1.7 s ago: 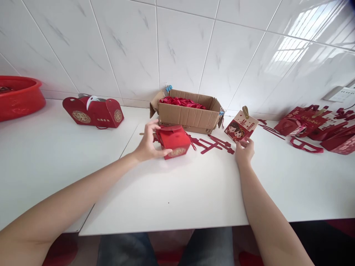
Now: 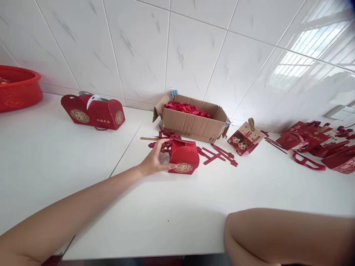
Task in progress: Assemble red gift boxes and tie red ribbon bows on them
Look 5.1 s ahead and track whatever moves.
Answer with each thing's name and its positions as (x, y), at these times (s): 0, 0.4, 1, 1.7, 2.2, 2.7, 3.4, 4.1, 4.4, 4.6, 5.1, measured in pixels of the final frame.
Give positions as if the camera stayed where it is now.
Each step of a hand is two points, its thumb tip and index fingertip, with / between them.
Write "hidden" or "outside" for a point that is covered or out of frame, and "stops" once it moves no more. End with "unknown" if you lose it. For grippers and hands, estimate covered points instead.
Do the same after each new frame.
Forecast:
red satin ribbon: hidden (214, 191) (191, 162) (178, 168) (208, 178) (213, 181) (212, 182) (210, 182) stops
left hand: (176, 165)/(171, 140) (176, 165)/(171, 141) (174, 157)/(174, 138) (176, 148)/(177, 142) (175, 156)/(176, 133) (183, 169)/(176, 150) (174, 152)/(171, 140) (176, 153)/(173, 141) stops

